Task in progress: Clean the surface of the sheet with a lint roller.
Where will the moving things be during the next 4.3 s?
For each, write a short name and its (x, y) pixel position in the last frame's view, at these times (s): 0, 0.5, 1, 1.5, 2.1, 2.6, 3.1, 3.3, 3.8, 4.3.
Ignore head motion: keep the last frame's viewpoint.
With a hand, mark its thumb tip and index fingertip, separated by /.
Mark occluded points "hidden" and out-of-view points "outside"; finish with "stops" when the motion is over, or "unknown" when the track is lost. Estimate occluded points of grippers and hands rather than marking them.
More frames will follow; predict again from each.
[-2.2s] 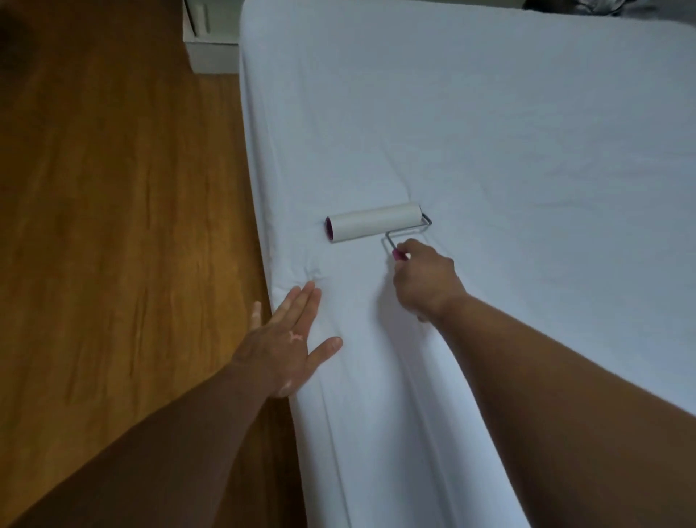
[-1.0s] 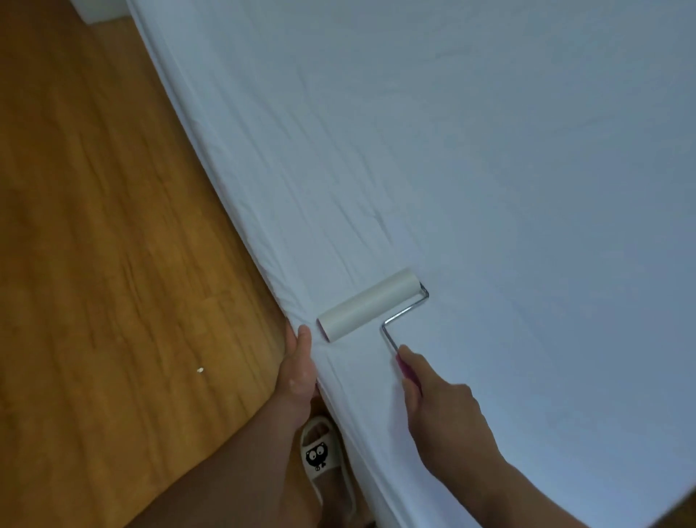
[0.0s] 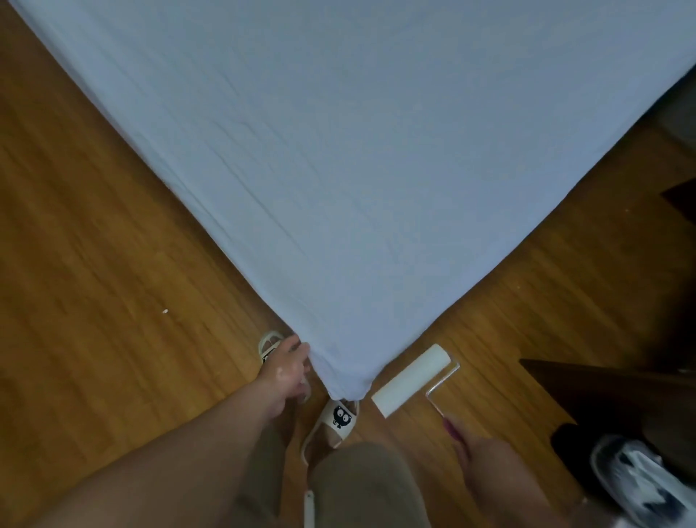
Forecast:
lint roller with pink handle: (411, 380) (231, 287) outside outside outside outside outside outside outside outside
left hand: (308, 345)/(312, 337) (138, 350)/(159, 367) outside outside outside outside outside outside outside outside
right hand: (452, 424)/(448, 395) (263, 358)/(274, 376) outside outside outside outside outside outside outside outside

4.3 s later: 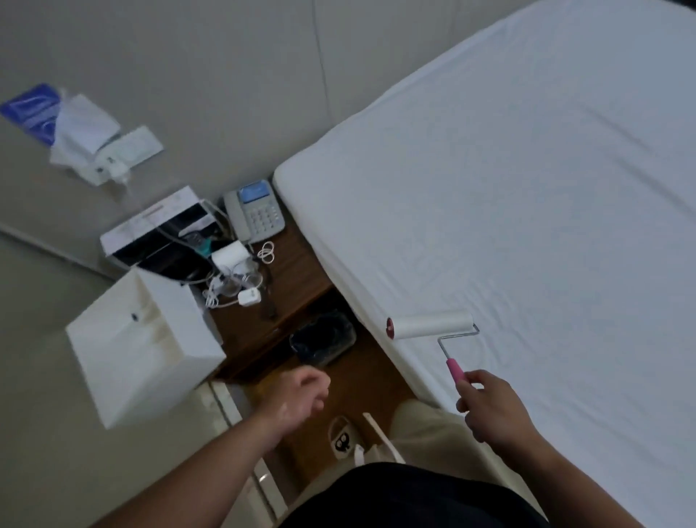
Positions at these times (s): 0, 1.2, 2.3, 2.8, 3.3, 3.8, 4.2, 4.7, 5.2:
lint roller with pink handle: (432, 324) (427, 126) (489, 60) (447, 80) (462, 69) (414, 96) (397, 105) (388, 110) (358, 130)
left hand: (328, 375)/(334, 381) (409, 151)/(411, 158) (469, 63)/(464, 72) (432, 78)/(426, 88) (443, 71)/(435, 82) (396, 96)/(395, 103) (381, 112)/(381, 119) (370, 117)/(367, 125) (340, 135)/(334, 146)
right hand: (458, 375)/(454, 383) (449, 175)/(458, 169) (483, 123)/(500, 117) (483, 122)/(501, 117) (484, 124)/(502, 117) (483, 121)/(502, 113) (483, 119)/(502, 113) (427, 134)/(445, 126) (425, 135)/(445, 129)

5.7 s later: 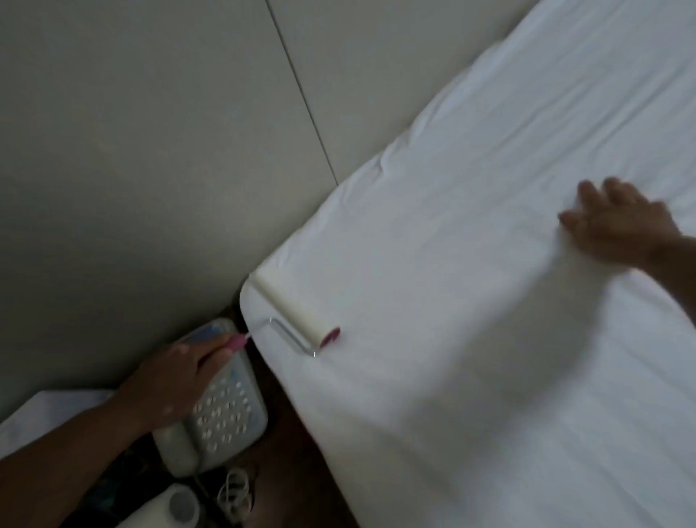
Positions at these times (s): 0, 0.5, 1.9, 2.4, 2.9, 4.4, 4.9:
lint roller with pink handle: (294, 308) (388, 377) outside outside outside (590, 397) (629, 470)
left hand: (233, 345)/(246, 329) (319, 418)/(322, 405) outside outside/(676, 92) outside (528, 468)/(542, 458) unknown
right hand: (562, 209)/(586, 187) outside outside outside outside outside outside

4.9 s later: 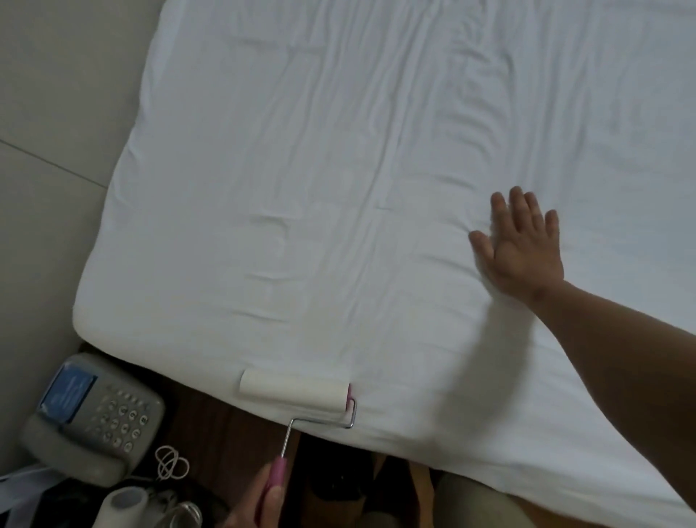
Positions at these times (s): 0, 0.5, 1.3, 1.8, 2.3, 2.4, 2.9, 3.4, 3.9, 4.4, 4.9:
lint roller with pink handle: (357, 272) (391, 302) (446, 96) (456, 73) (458, 54) (469, 12) outside (461, 39) outside outside (537, 32)
right hand: (478, 232)/(502, 198) (508, 207)/(512, 191) (501, 153)/(509, 123) (502, 154)/(508, 130) (501, 153)/(511, 127) (500, 153)/(509, 129) (492, 163)/(501, 134) (524, 94)/(506, 116) outside (554, 37)/(541, 29) (553, 97)/(541, 98)

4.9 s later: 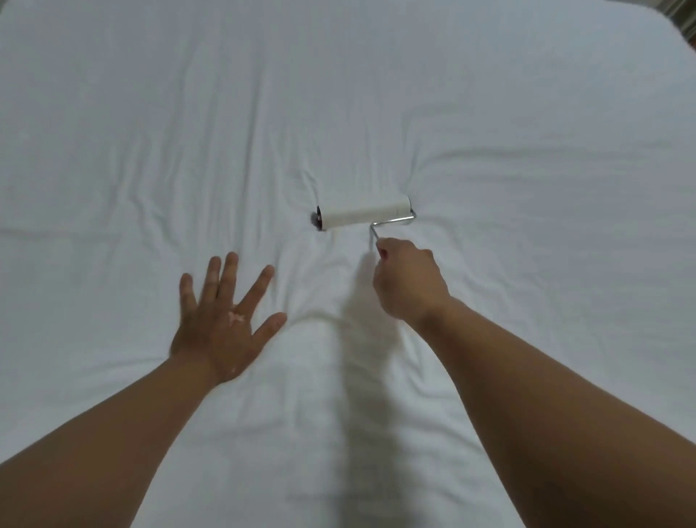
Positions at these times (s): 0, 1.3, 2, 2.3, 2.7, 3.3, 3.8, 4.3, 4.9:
lint roller with pink handle: (365, 212) outside outside outside outside outside (509, 210) (480, 108) (557, 271)
left hand: (276, 312)/(262, 265) outside outside outside outside (436, 335)/(421, 293) (418, 219)/(396, 188) (404, 232)/(385, 202) (436, 257)/(404, 221)
right hand: (399, 270)/(388, 271) outside outside outside outside outside (540, 262)/(524, 255) (506, 134)/(490, 136) (589, 330)/(570, 312)

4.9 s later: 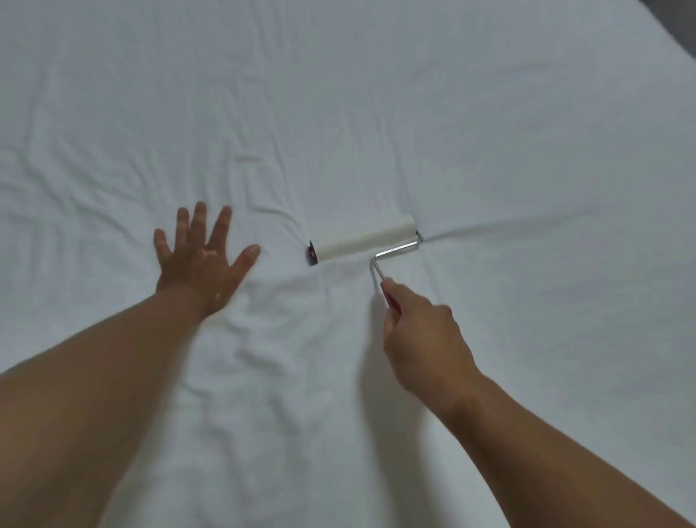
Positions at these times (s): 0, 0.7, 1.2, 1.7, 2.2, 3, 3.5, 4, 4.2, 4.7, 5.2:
lint roller with pink handle: (363, 240) outside (587, 438) (492, 278) (415, 112) (494, 118) (599, 285) outside outside outside (687, 296)
left hand: (251, 244)/(222, 208) (401, 435)/(372, 373) (392, 370)/(361, 326) (338, 226)/(307, 196) (342, 186)/(311, 155) (443, 165)/(424, 140) (497, 248)/(474, 214) (562, 351)/(529, 310) (577, 377)/(539, 334) (573, 327)/(536, 288) (535, 236)/(498, 203)
right hand: (399, 300)/(386, 283) outside outside/(621, 491) (534, 347)/(513, 318) (445, 161)/(429, 159) (522, 154)/(506, 154) (650, 351)/(627, 326) outside outside outside outside

